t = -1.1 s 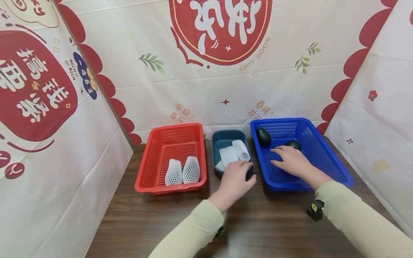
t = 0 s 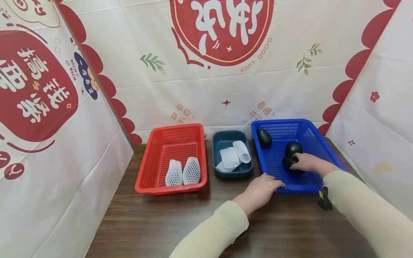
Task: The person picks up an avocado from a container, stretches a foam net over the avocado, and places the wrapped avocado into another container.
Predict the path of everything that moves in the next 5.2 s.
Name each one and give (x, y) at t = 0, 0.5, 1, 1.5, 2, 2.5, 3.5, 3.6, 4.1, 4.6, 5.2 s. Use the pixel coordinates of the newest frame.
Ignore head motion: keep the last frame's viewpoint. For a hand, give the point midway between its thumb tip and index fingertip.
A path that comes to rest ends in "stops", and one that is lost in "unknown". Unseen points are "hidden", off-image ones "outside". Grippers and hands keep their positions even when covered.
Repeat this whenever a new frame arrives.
dark green avocado: (290, 163) (287, 166) (289, 169) (289, 167) (284, 165) (270, 169) (239, 178) (238, 179) (236, 185) stops
left hand: (287, 187) (287, 186) (287, 187) (288, 187) (277, 173) (261, 173) (234, 179) (234, 180) (232, 186) (232, 183) (233, 182)
right hand: (298, 161) (295, 165) (295, 167) (295, 163) (292, 159) (279, 165) (256, 173) (255, 175) (250, 182) stops

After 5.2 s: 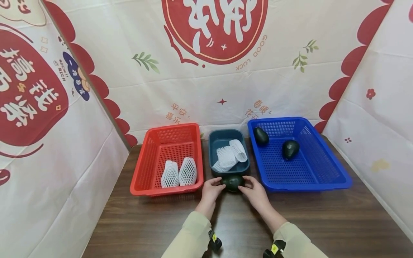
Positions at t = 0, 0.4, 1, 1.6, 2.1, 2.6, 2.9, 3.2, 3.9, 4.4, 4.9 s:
white foam net sleeve: (226, 156) (226, 156) (226, 156) (226, 156) (225, 156) (225, 156) (226, 152) (225, 158) (229, 174) (228, 180) (218, 181)
left hand: (230, 182) (228, 182) (229, 183) (231, 180) (229, 178) (227, 178) (227, 176) (225, 174) (232, 175) (229, 179) (220, 180)
right hand: (247, 182) (245, 180) (240, 173) (237, 170) (238, 166) (237, 167) (240, 160) (242, 156) (244, 167) (245, 171) (240, 180)

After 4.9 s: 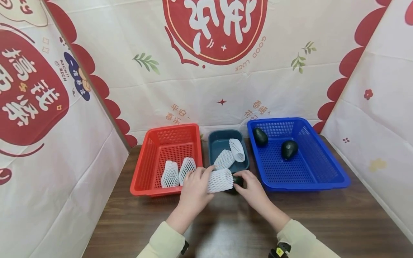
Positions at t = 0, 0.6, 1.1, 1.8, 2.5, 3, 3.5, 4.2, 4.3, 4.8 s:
dark green avocado: (235, 183) (234, 181) (238, 178) (246, 173) (237, 182) (230, 182) (226, 184) stops
left hand: (220, 179) (216, 180) (217, 180) (218, 183) (222, 184) (227, 183) (227, 183) (234, 183) stops
right hand: (240, 179) (240, 181) (242, 174) (257, 166) (243, 176) (239, 177) (241, 183) (236, 186) (236, 185) (237, 180)

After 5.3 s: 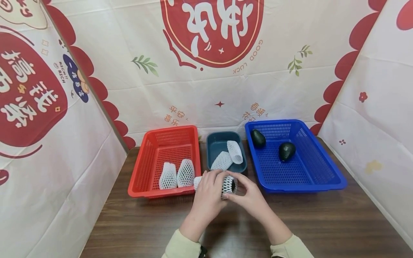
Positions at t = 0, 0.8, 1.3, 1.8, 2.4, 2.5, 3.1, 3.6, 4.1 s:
dark green avocado: (225, 185) (228, 170) (226, 169) (221, 169) (219, 166) (219, 167) (213, 174) (194, 178) (173, 174)
white foam net sleeve: (219, 184) (224, 168) (222, 167) (219, 166) (219, 164) (218, 164) (213, 171) (193, 176) (172, 171)
left hand: (236, 185) (230, 179) (229, 171) (225, 169) (222, 165) (222, 165) (214, 168) (199, 175) (179, 171)
right hand: (232, 183) (242, 173) (239, 176) (237, 178) (238, 177) (239, 174) (231, 178) (215, 181) (200, 191)

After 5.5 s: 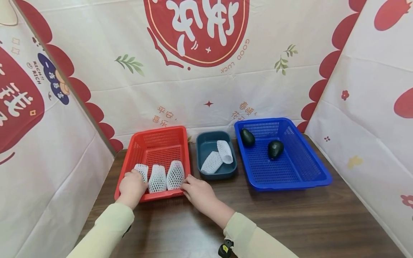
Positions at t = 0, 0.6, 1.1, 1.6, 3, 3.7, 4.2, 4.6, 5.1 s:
white foam net sleeve: (140, 173) (145, 177) (146, 178) (144, 179) (141, 182) stops
left hand: (147, 181) (150, 186) (151, 185) (148, 185) (217, 174) (266, 191) (272, 188) (276, 188) (276, 187)
right hand: (188, 191) (187, 191) (186, 191) (186, 191) (234, 162) (262, 154) (271, 147) (279, 147) (278, 148)

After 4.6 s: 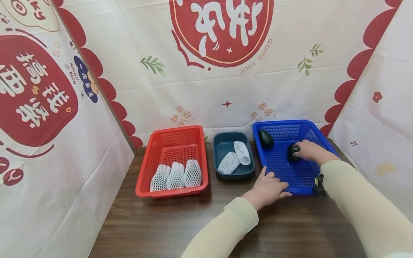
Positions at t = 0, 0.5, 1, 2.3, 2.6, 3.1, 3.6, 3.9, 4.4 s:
dark green avocado: (294, 153) (293, 153) (295, 158) hidden (296, 161) (288, 158) (268, 171) (262, 175) (248, 173)
left hand: (296, 192) (296, 191) (296, 191) (296, 191) (295, 192) (279, 164) (263, 167) (257, 171) (243, 172)

